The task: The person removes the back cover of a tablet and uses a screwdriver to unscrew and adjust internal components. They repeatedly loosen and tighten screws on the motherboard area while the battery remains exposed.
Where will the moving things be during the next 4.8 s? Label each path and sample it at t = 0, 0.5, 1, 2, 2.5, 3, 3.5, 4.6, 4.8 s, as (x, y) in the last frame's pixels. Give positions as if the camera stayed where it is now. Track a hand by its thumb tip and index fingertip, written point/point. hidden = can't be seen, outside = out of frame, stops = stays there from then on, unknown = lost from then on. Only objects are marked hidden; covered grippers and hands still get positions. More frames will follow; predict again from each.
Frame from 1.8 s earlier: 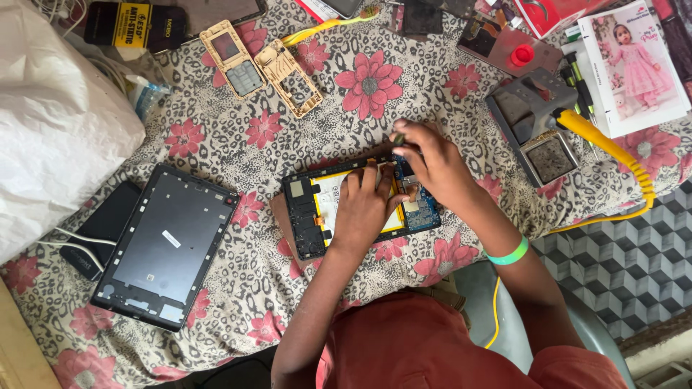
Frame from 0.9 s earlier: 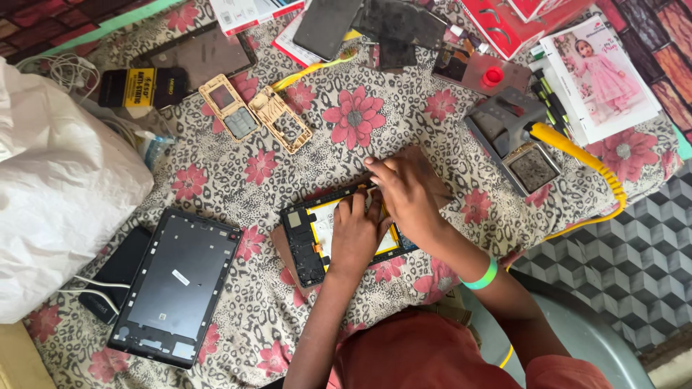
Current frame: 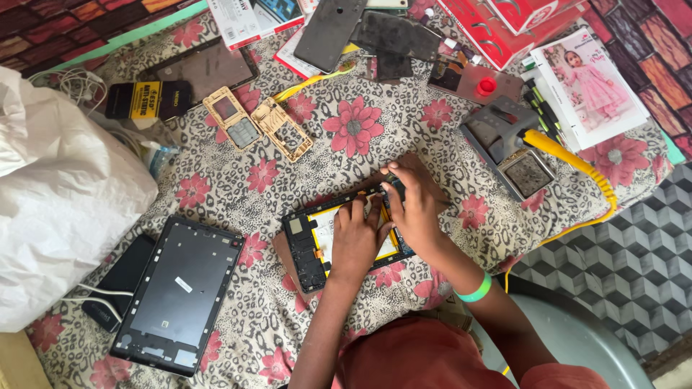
green and black precision screwdriver: (389, 178) (393, 172) (398, 173) (406, 169) (410, 166) (420, 175) (418, 179) (384, 173) (388, 176)
right hand: (387, 187)/(396, 169) (389, 186)/(407, 163) (387, 179)/(401, 151) (311, 180)/(279, 184) (405, 175)/(433, 155) (410, 184)/(444, 167) (407, 186)/(436, 172) (383, 184)/(386, 157) (384, 189)/(396, 159)

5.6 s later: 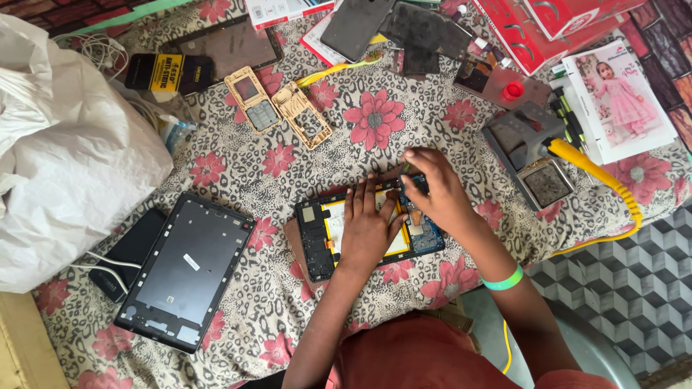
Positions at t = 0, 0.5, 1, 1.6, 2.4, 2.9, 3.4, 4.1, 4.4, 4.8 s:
green and black precision screwdriver: (405, 169) (412, 168) (417, 171) (423, 161) (407, 168) (406, 166) (417, 157) (409, 163) stops
right hand: (402, 182)/(411, 157) (403, 182)/(423, 155) (405, 176)/(423, 152) (417, 176)/(440, 141) (399, 181)/(421, 154) (399, 179)/(416, 149) (408, 166)/(431, 139) (404, 175)/(418, 148) (403, 169)/(421, 144) (395, 174)/(416, 146)

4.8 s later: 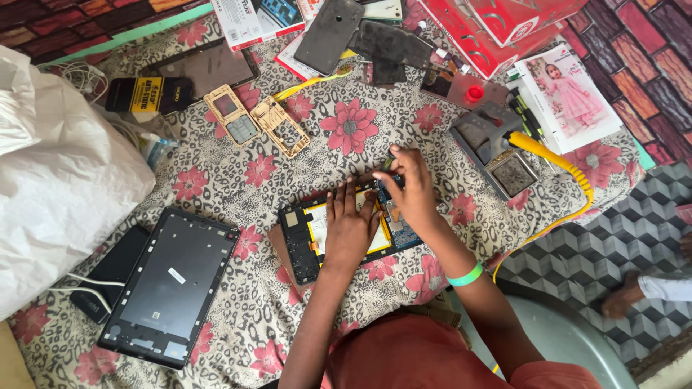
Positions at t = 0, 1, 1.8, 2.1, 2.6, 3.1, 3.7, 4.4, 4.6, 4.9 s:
right hand: (376, 175)/(393, 146) (389, 176)/(406, 146) (381, 181)/(404, 159) (388, 177)/(399, 155) (388, 174)/(397, 147) (383, 180)/(400, 150) (388, 168)/(402, 134) (378, 174)/(393, 141) stops

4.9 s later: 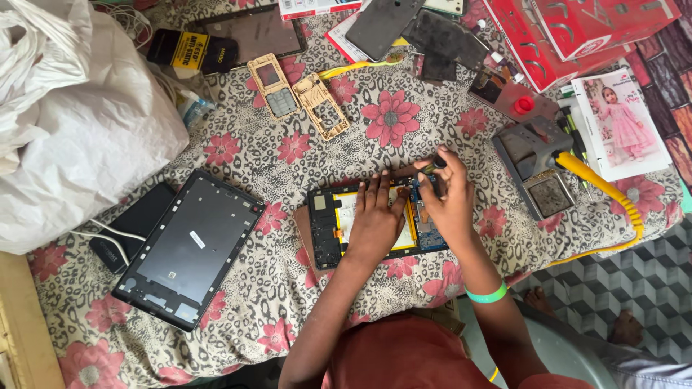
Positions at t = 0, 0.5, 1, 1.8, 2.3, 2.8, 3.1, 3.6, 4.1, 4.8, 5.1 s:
green and black precision screwdriver: (428, 169) (464, 166) (413, 145) (214, 220) (431, 156) (483, 174) (480, 168) stops
left hand: (401, 210)/(403, 186) (399, 211)/(401, 188) (404, 210)/(401, 192) (401, 212)/(406, 192) (420, 229)/(404, 201) (428, 218)/(416, 188) (426, 215)/(414, 185) stops
right hand: (423, 177)/(442, 146) (456, 164)/(493, 135) (404, 150)/(447, 110) (210, 225)/(207, 186) (428, 156)/(457, 116) (475, 178)/(511, 160) (472, 172)/(508, 157) (469, 173)/(502, 158) (470, 173)/(506, 158) (466, 174)/(497, 160) (469, 175)/(501, 161)

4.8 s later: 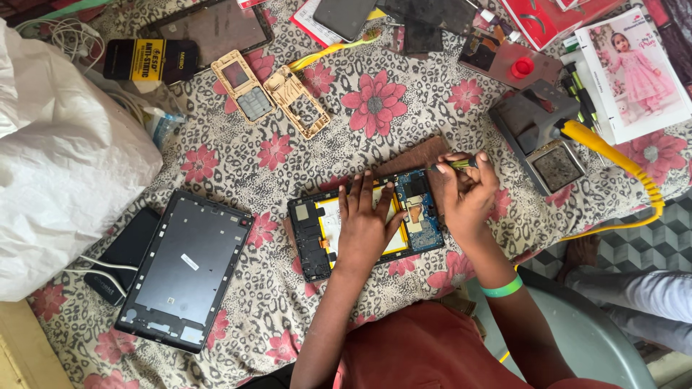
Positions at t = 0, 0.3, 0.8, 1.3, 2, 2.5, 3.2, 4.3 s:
green and black precision screwdriver: (454, 164) (457, 165) (459, 167) (459, 170) (460, 169) (458, 167) (435, 151) (430, 164)
right hand: (447, 169)/(478, 156) (451, 170)/(483, 156) (450, 171)/(484, 158) (449, 172)/(483, 163) (451, 171)/(485, 160) (448, 169)/(482, 156) (422, 159)/(448, 131) (435, 172)/(446, 155)

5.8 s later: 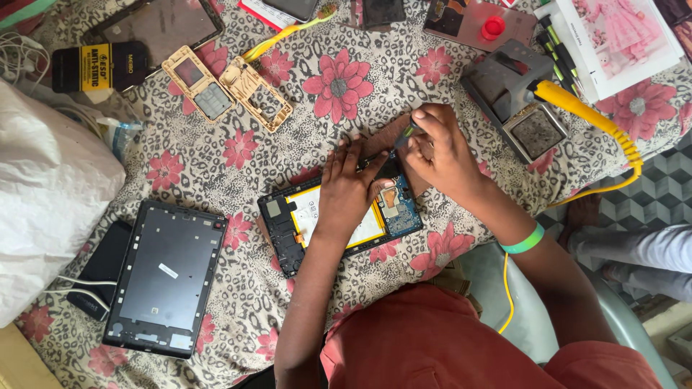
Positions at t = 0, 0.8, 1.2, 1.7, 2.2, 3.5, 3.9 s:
green and black precision screwdriver: (404, 135) (396, 135) (407, 135) (410, 135) (424, 120) (419, 131) (421, 132)
left hand: (389, 183)/(386, 152) (387, 180)/(380, 152) (354, 176)/(326, 143) (326, 202)/(293, 178) stops
right hand: (411, 143)/(420, 111) (394, 143)/(405, 108) (404, 145)/(419, 119) (408, 146)/(426, 116) (416, 134)/(447, 96) (414, 143)/(436, 111) (412, 143)/(440, 111)

